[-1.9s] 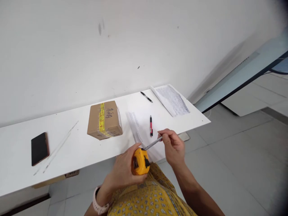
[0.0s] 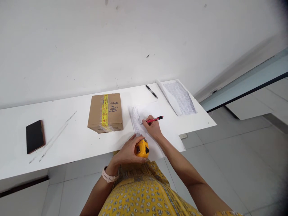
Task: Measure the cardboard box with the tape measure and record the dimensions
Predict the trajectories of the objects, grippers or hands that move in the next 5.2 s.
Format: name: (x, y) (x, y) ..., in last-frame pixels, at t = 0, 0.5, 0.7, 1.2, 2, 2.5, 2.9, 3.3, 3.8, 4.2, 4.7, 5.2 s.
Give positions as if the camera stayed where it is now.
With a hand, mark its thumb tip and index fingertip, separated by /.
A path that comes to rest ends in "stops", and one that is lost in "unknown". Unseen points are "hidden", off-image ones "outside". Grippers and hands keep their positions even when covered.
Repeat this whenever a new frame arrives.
yellow tape measure: (143, 149) (142, 149) (142, 148) (142, 149) (142, 149) (142, 149) (142, 149) (142, 149) (139, 147) (129, 156) (101, 157) (109, 156)
red and black pen: (153, 120) (151, 121) (151, 121) (151, 121) (152, 121) (152, 121) (152, 121) (152, 120) (156, 121) (150, 128) stops
right hand: (143, 120)/(148, 124) (142, 121)/(147, 125) (142, 121)/(147, 125) (142, 121)/(148, 125) (143, 120)/(148, 124) (143, 120)/(148, 124) (143, 120)/(149, 124) (144, 120)/(149, 124) (155, 119)/(150, 117) (129, 144)/(130, 148) (107, 85)/(115, 95) (104, 97)/(107, 100)

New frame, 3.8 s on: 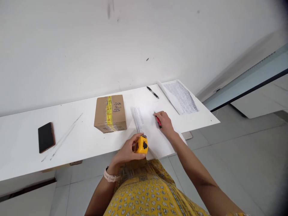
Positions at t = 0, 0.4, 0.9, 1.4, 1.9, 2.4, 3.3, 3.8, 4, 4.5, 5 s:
yellow tape measure: (142, 145) (133, 152) (107, 153) (114, 152) (109, 152) (83, 153) (74, 164) (73, 157) (74, 160) (75, 158) (90, 156)
cardboard box with yellow tape: (110, 113) (110, 113) (110, 113) (110, 113) (110, 113) (110, 113) (110, 113) (110, 113) (110, 113) (110, 113) (118, 123)
red and black pen: (158, 120) (152, 123) stops
left hand: (146, 156)/(144, 135) (140, 163)/(133, 134) (99, 153)/(111, 139) (106, 148)/(116, 142) (103, 149)/(113, 139) (81, 156)/(81, 138) (65, 167)/(88, 150) (68, 153)/(89, 144) (69, 156)/(90, 143) (71, 159)/(91, 146) (85, 157)/(95, 141)
right hand: (157, 119)/(153, 116) (132, 140)/(133, 144) (111, 87)/(118, 96) (109, 98)/(111, 101) (110, 98)/(113, 101) (128, 102)/(124, 103) (135, 117)/(130, 111) (130, 119)/(120, 113) (124, 126)/(120, 117) (126, 128)/(122, 118) (124, 133)/(123, 122)

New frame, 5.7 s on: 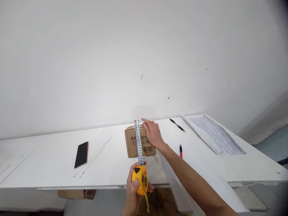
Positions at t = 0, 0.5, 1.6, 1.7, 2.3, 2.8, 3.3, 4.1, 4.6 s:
yellow tape measure: (140, 179) (147, 185) (137, 192) (137, 192) (178, 189) (179, 178) (176, 181) stops
red and black pen: (181, 152) (181, 152) (181, 152) (181, 152) (181, 152) (184, 155) (193, 153) (187, 154) (186, 155)
left hand: (137, 178)/(141, 165) (146, 183)/(146, 169) (136, 196)/(135, 174) (137, 196)/(134, 175) (185, 210)/(174, 166) (184, 189)/(179, 163) (180, 193)/(176, 167) (182, 194)/(176, 168) (182, 195)/(177, 168)
right hand: (145, 124)/(141, 120) (145, 125)/(137, 125) (145, 138)/(138, 135) (143, 145)/(137, 143) (192, 173)/(184, 170) (178, 149)/(179, 145) (183, 145)/(183, 152) (175, 151)/(183, 157) (174, 151)/(181, 158)

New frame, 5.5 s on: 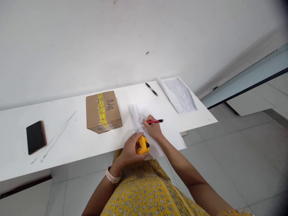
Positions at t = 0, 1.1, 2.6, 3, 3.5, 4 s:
yellow tape measure: (143, 145) (142, 145) (133, 152) (122, 157) (109, 148) (108, 138)
left hand: (146, 154)/(144, 134) (146, 154)/(144, 134) (138, 161)/(133, 135) (128, 164)/(119, 137) (107, 153)/(109, 137) (101, 140)/(109, 133)
right hand: (144, 120)/(149, 124) (144, 120)/(150, 124) (133, 135)/(130, 137) (118, 141)/(123, 142) (101, 83)/(106, 92) (97, 89)/(102, 94)

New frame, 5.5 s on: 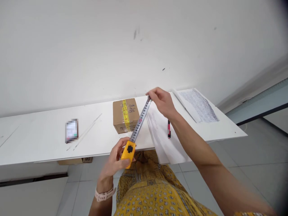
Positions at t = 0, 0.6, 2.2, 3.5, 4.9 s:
yellow tape measure: (128, 153) (110, 139) (94, 118) (129, 143) (126, 147)
cardboard box with yellow tape: (126, 116) (126, 116) (126, 116) (136, 111) (135, 113)
left hand: (130, 160)/(131, 141) (111, 141)/(108, 130) (94, 111)/(102, 113) (127, 146)/(130, 132) (124, 150)/(127, 135)
right hand: (148, 92)/(146, 97) (143, 118)/(140, 113) (133, 123)/(132, 113) (146, 97)/(142, 96) (145, 101)/(137, 95)

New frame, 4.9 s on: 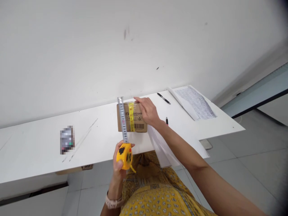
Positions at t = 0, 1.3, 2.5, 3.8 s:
yellow tape measure: (125, 156) (149, 142) stops
cardboard box with yellow tape: (132, 117) (123, 114) stops
red and black pen: (167, 121) (179, 126) (170, 126) (171, 126)
left hand: (122, 161)/(125, 142) (148, 139)/(149, 133) stops
right hand: (141, 104)/(132, 98) (168, 123)/(167, 127) (159, 126)/(165, 130) (160, 126)/(165, 130)

